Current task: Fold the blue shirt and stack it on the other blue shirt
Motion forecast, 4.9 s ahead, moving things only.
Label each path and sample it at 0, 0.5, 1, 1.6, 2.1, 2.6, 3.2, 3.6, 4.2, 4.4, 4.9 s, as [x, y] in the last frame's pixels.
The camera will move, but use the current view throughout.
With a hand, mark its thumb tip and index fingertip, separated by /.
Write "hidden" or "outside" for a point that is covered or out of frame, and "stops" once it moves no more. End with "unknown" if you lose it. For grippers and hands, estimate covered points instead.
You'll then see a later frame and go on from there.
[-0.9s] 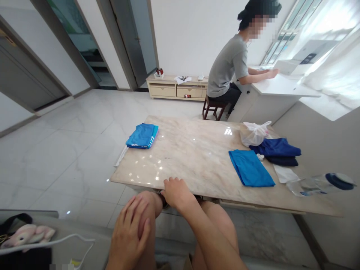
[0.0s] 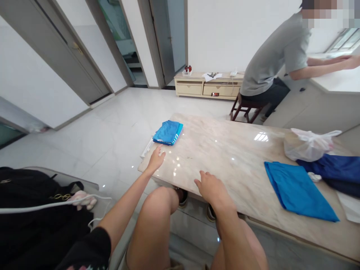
blue Yantai Marathon T-shirt: [168, 131] [168, 131] [168, 131] [170, 130] [168, 132] [183, 109] [254, 155] [226, 153] [221, 162] [216, 152] [214, 152]
left hand: [164, 153]/[163, 145] [167, 137]/[162, 135] [168, 140]/[164, 136] [164, 137]/[159, 133] [160, 137]/[156, 137] [183, 103]/[182, 105] [240, 152]/[237, 154] [217, 141]/[211, 132] [226, 140]/[222, 147] [217, 134]/[218, 141] [189, 123]/[187, 128]
right hand: [198, 180]/[200, 177] [198, 182]/[201, 177] [197, 183]/[199, 179] [191, 182]/[190, 178] [190, 187]/[188, 180] [200, 176]/[201, 164] [235, 152]/[237, 148] [253, 141]/[242, 141] [242, 146]/[240, 149] [222, 152]/[224, 149] [254, 151]/[253, 153]

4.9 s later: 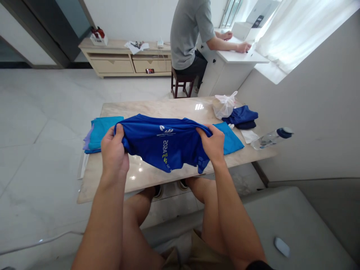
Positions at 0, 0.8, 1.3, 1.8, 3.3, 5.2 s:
blue Yantai Marathon T-shirt: [165, 143] [167, 143] [170, 146] [172, 144] [160, 164] [177, 144]
left hand: [121, 120]/[123, 125] [134, 131]/[132, 132] [142, 129]/[140, 136] [140, 129]/[138, 137] [155, 130]/[159, 137] [183, 133]/[180, 130]
right hand: [198, 127]/[197, 128] [199, 126]/[199, 129] [207, 124]/[206, 126] [206, 122]/[206, 132] unknown

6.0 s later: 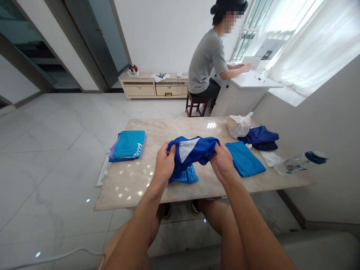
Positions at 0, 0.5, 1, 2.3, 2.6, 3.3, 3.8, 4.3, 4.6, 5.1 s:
blue Yantai Marathon T-shirt: [190, 155] [199, 162] [187, 158] [183, 162] [202, 174] [186, 166] [193, 161] [222, 162] [214, 216] outside
left hand: [178, 142]/[179, 146] [190, 159]/[183, 145] [151, 144]/[151, 142] [179, 143]/[176, 145] [198, 163]/[192, 146] [193, 144]/[189, 145] [178, 164]/[169, 165] [108, 164]/[111, 152] [26, 217]/[60, 181] unknown
right hand: [214, 137]/[208, 140] [211, 141]/[214, 134] [226, 148]/[223, 133] [212, 148]/[204, 145] [207, 147]/[204, 144] [197, 165]/[190, 168] [222, 145]/[213, 138] outside/[339, 92] outside/[346, 126] unknown

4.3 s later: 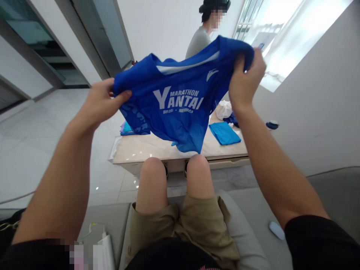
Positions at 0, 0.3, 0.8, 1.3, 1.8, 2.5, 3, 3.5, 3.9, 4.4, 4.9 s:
blue Yantai Marathon T-shirt: [181, 101] [178, 130] [177, 131] [177, 142] [176, 145] [177, 151] [177, 143] [177, 138] [176, 139] [176, 143] [175, 148]
left hand: [130, 96]/[129, 98] [109, 101]/[114, 98] [92, 110]/[92, 120] [133, 133]/[132, 135] [161, 141]/[158, 135] [164, 146]/[161, 140] [164, 130]/[162, 126] [165, 127]/[163, 120] [164, 146]/[162, 139] [157, 148]/[157, 145] [153, 144]/[153, 140]
right hand: [232, 64]/[226, 64] [240, 77]/[233, 80] [255, 78]/[244, 81] [210, 110]/[212, 114] [189, 131]/[189, 127] [190, 144]/[193, 138] [187, 129]/[189, 124] [187, 129]/[187, 123] [189, 145]/[190, 138] [202, 140]/[201, 139] [209, 131]/[212, 132]

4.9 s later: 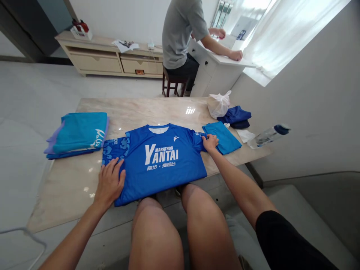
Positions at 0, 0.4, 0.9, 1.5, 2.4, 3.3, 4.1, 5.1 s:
blue Yantai Marathon T-shirt: [160, 162] [161, 161] [160, 162] [159, 162] [161, 162] [161, 162] [165, 160] [170, 161]
left hand: [123, 171]/[123, 160] [123, 170]/[123, 160] [123, 171]/[124, 160] [124, 171]/[124, 159] [123, 171]/[124, 158] [123, 171]/[122, 158] [116, 154]/[106, 156] [143, 151]/[143, 145]
right hand: [204, 136]/[206, 136] [205, 135]/[209, 135] [183, 131]/[183, 127] [175, 147]/[175, 139] [174, 144]/[174, 135] [178, 143]/[180, 135] [206, 147]/[206, 144] [205, 148]/[204, 145]

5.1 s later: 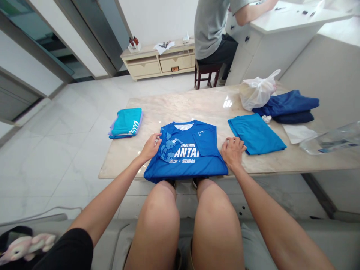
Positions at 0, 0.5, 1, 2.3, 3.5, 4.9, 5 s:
blue Yantai Marathon T-shirt: [186, 152] [187, 153] [186, 153] [189, 159] [184, 154] [183, 130] [182, 127]
left hand: [162, 140]/[163, 135] [176, 138]/[176, 138] [171, 140]/[174, 136] [168, 155]/[172, 145] [161, 158]/[164, 151] [152, 91]/[148, 90] [149, 92]/[146, 91]
right hand: [226, 143]/[227, 141] [226, 143]/[227, 141] [227, 143]/[227, 141] [201, 151]/[200, 143] [209, 155]/[206, 149] unknown

